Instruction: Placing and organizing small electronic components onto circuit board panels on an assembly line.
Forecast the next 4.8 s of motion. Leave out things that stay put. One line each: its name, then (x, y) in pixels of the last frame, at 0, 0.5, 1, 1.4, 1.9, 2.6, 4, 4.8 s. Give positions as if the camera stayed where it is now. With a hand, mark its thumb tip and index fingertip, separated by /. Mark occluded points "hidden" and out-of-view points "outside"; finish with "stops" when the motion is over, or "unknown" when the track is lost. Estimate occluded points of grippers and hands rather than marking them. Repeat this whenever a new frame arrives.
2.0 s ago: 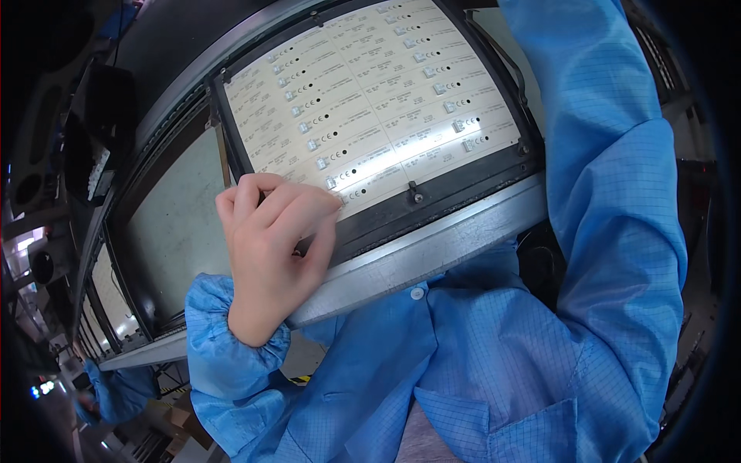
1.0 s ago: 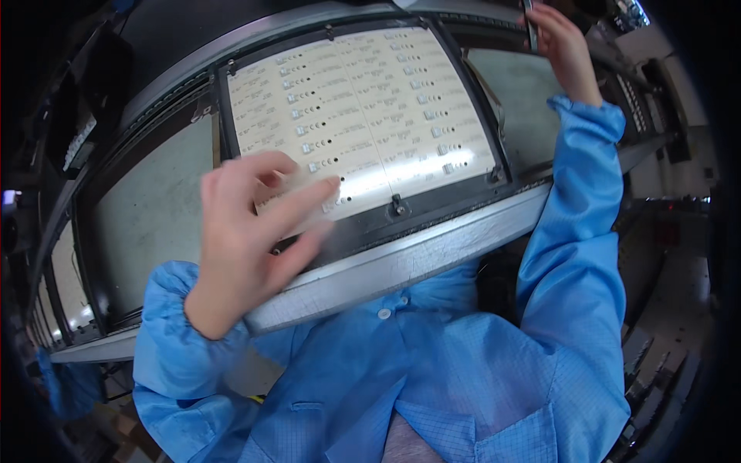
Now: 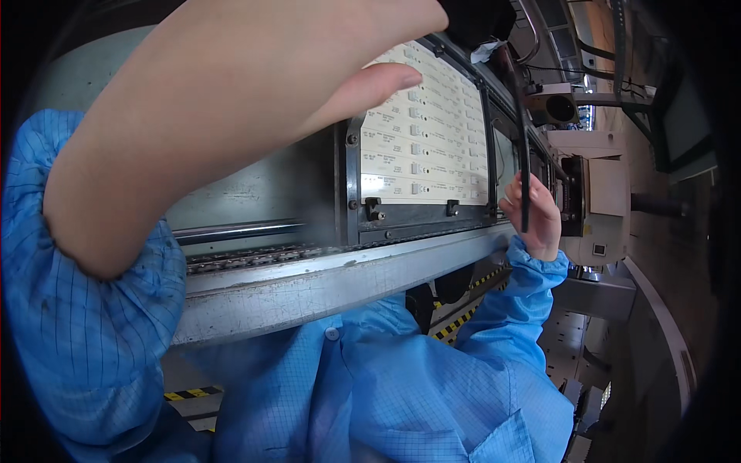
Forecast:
red-brown hold-down bar: (522, 139) (506, 121) (482, 134) (480, 137) (475, 132) (472, 131) (461, 153) (462, 154)
metal spring clamp arm: (501, 148) (501, 148) (501, 148) (501, 148) (501, 148) (501, 148) (501, 148) (490, 122)
left hand: (373, 77)/(388, 31) (377, 83)/(399, 43) (389, 83)/(417, 46) (361, 83)/(395, 45) (337, 82)/(385, 39) (402, 109)/(437, 83) (459, 120)/(462, 128) (460, 123)/(463, 129)
right hand: (534, 189)/(516, 173) (498, 160)/(503, 143) (481, 165)/(487, 143) (478, 165)/(484, 145) (476, 164)/(482, 144) (469, 164)/(478, 145) (500, 150)/(505, 141) (492, 117)/(493, 113)

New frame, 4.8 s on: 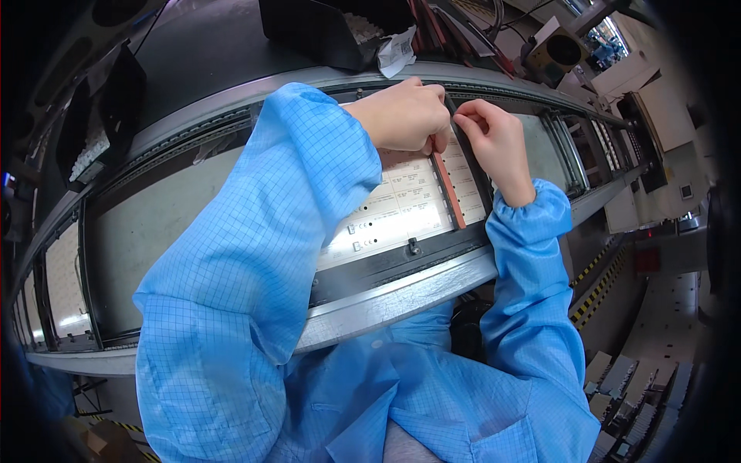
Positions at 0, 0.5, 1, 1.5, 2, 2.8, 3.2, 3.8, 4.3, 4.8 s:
red-brown hold-down bar: (442, 174) (453, 169) (456, 171) (455, 169) (449, 175) (454, 172) (456, 173) stops
metal spring clamp arm: (456, 125) (460, 130) (460, 130) (462, 128) (462, 129) (462, 128) (456, 149) stops
left hand: (425, 144)/(434, 148) (433, 154)/(445, 149) (431, 152)/(447, 150) (435, 136)/(446, 135) stops
right hand: (459, 117)/(461, 112) (459, 128)/(458, 122) (457, 127)/(457, 121) (460, 125)/(460, 119) (461, 124)/(462, 118) (462, 124)/(462, 119) (450, 155)/(447, 144) (447, 157)/(444, 148) unknown

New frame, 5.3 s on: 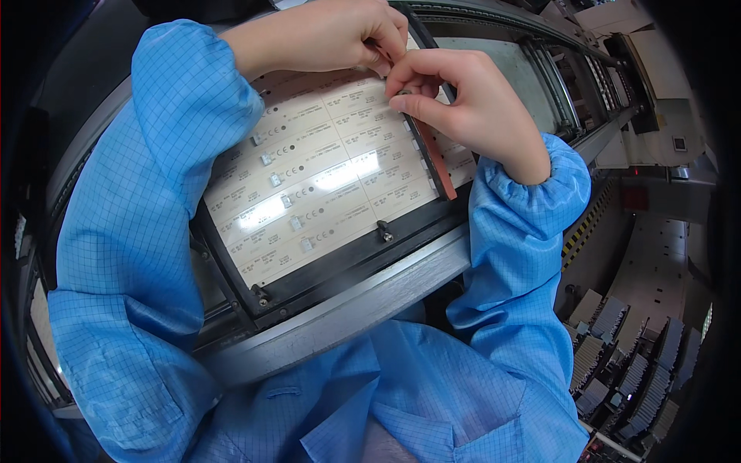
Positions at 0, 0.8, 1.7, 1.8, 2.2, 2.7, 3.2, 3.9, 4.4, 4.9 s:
red-brown hold-down bar: (421, 127) (406, 106) (402, 107) (404, 105) (406, 92) stops
red-brown hold-down bar: hidden hidden hidden hidden hidden outside outside (317, 87) (320, 95) (328, 98)
metal spring clamp arm: (415, 93) (443, 113) stops
left hand: (384, 74)/(392, 71) (359, 29)/(373, 33) (357, 44)/(374, 40) (359, 44)/(376, 39) (345, 30)/(388, 4) (195, 305)/(204, 279) (205, 309)/(213, 275) (202, 308)/(210, 288) (208, 318)/(213, 297) (205, 314)/(212, 293)
right hand: (400, 102)/(397, 94) (425, 175)/(446, 168) (423, 170)/(436, 168) (422, 167)/(438, 165) (490, 63)/(497, 59) outside outside (332, 146)/(310, 83) (327, 135)/(313, 97) (331, 136)/(321, 102)

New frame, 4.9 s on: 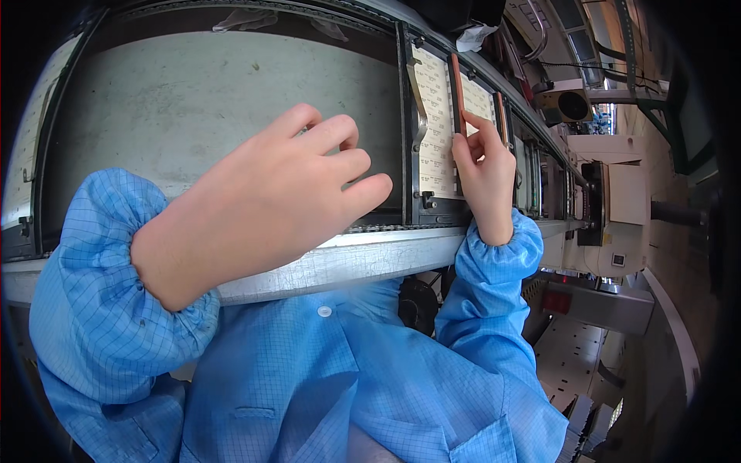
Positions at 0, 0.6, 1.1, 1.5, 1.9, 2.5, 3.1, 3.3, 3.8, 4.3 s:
black carrier with circuit board panel: (452, 133) (452, 133) (452, 133) (452, 133) (452, 133) (452, 133) (460, 138) (482, 148) (475, 125) (480, 135)
red-brown hold-down bar: (460, 116) (463, 123) (468, 116) (473, 121) (472, 123) (470, 128) (467, 114) (485, 125) (492, 107) (492, 107)
metal spring clamp arm: (418, 106) (418, 106) (387, 101) (414, 106) (436, 120) (452, 126) (452, 126) (452, 126) hidden hidden
left hand: (324, 202)/(360, 182) (351, 127)/(365, 114) (391, 63)/(373, 52) (441, 83)/(409, 79) (454, 101)/(425, 97) (432, 68)/(446, 72) (412, 26)/(444, 32) (314, 70)/(359, 55) unknown
right hand: (459, 138)/(463, 116) (459, 143)/(463, 119) (447, 138)/(452, 115) (440, 135)/(451, 124) (436, 132)/(453, 124) (437, 136)/(445, 138) (442, 131)/(459, 123) (458, 133)/(487, 110) (387, 135)/(396, 72) (441, 148)/(472, 122)

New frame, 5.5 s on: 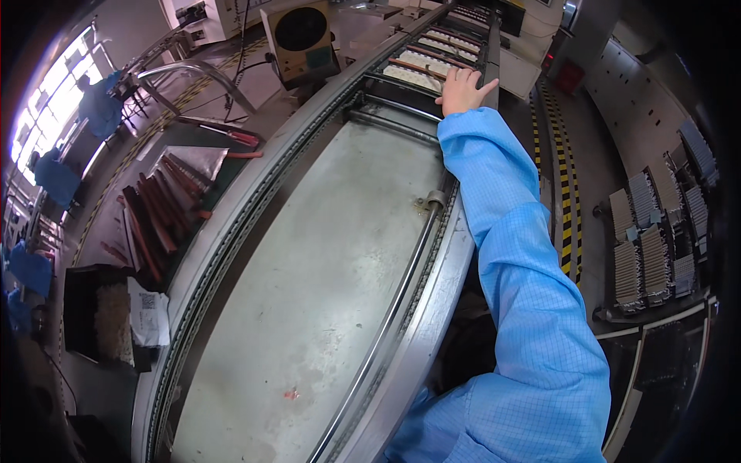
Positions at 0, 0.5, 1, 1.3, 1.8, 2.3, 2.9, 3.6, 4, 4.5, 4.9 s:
black carrier with circuit board panel: (428, 67) (431, 64) (452, 63) (420, 90) (420, 90) hidden hidden hidden hidden hidden hidden
black carrier with circuit board panel: hidden outside outside outside (235, 432) stops
handful of small white connectors: hidden hidden hidden hidden hidden hidden (135, 413) (203, 459) stops
small white connector: hidden hidden hidden hidden hidden hidden hidden hidden outside (157, 457) (156, 451)
small white connector: hidden hidden hidden hidden hidden hidden hidden hidden (185, 443) (164, 397) (173, 390)
right hand: (443, 99)/(457, 69) (452, 93)/(463, 63) (481, 73)/(477, 58) (394, 89)/(386, 73) (103, 287)/(96, 282) (117, 260)/(119, 269) (130, 422)/(130, 406) (179, 442)/(173, 443) (184, 439)/(180, 436) (165, 399)/(163, 395) (173, 392)/(170, 383)

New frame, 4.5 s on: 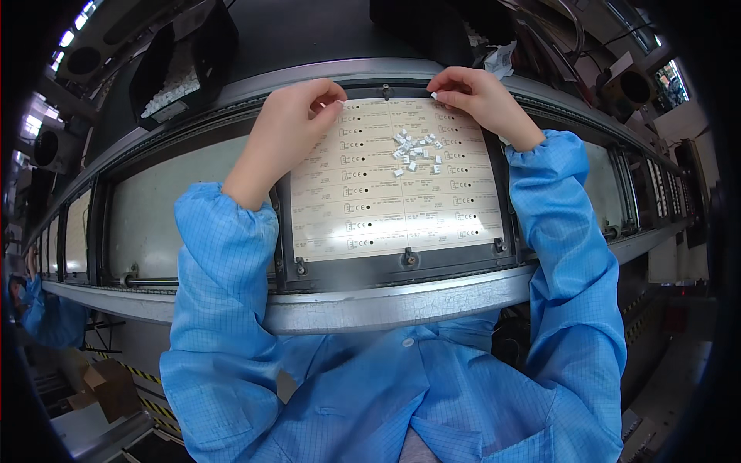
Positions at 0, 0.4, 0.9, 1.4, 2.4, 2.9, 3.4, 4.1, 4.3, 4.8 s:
small white connector: hidden hidden hidden hidden (414, 130) (412, 123) (388, 124) (359, 112) stops
small white connector: hidden hidden hidden hidden hidden (443, 140) (452, 117) (466, 104) stops
left hand: (335, 107)/(340, 98) (332, 104)/(331, 101) (337, 99)/(339, 102) (341, 101)/(345, 99) (412, 132)/(414, 127) (411, 130)/(411, 122) (388, 131)/(392, 123) (354, 112)/(355, 106) stops
right hand: (436, 96)/(431, 93) (446, 103)/(444, 97) (443, 102)/(443, 95) (440, 133)/(442, 129) (459, 116)/(446, 109) (449, 142)/(438, 131) (454, 123)/(457, 118) (462, 110)/(458, 103) (465, 109)/(454, 101) (471, 111)/(458, 106)

